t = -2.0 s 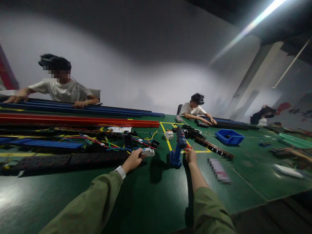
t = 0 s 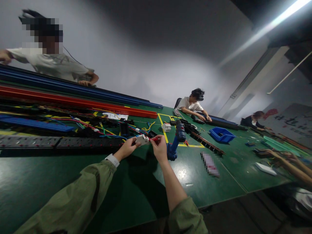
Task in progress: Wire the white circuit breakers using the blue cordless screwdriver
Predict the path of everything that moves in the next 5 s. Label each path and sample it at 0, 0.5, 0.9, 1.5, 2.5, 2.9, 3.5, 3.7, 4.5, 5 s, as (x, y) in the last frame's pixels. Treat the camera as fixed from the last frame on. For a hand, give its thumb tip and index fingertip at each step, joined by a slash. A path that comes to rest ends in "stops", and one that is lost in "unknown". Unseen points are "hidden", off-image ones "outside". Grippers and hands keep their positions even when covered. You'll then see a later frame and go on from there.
white circuit breaker: (141, 140) (144, 141) (145, 142) (146, 145) stops
blue cordless screwdriver: (176, 139) (176, 139) (176, 139) (176, 139) (176, 139) (176, 139) (176, 139) (178, 138) (169, 158) (171, 176)
short red wire: (154, 138) (156, 141) (156, 143) (155, 147) (155, 148) (155, 149) (154, 147) stops
left hand: (141, 144)/(142, 140) (142, 145)/(142, 142) (142, 145)/(143, 144) (142, 147)/(142, 146) (145, 150)/(151, 145) (144, 150)/(153, 147) stops
right hand: (152, 140)/(156, 137) (156, 148)/(164, 138) (180, 153)/(185, 148) (159, 149)/(159, 143) (156, 148)/(154, 146) (156, 148)/(154, 146) (182, 147)/(184, 145) (176, 141)/(177, 137) (164, 156)/(164, 152) (164, 169)/(164, 165)

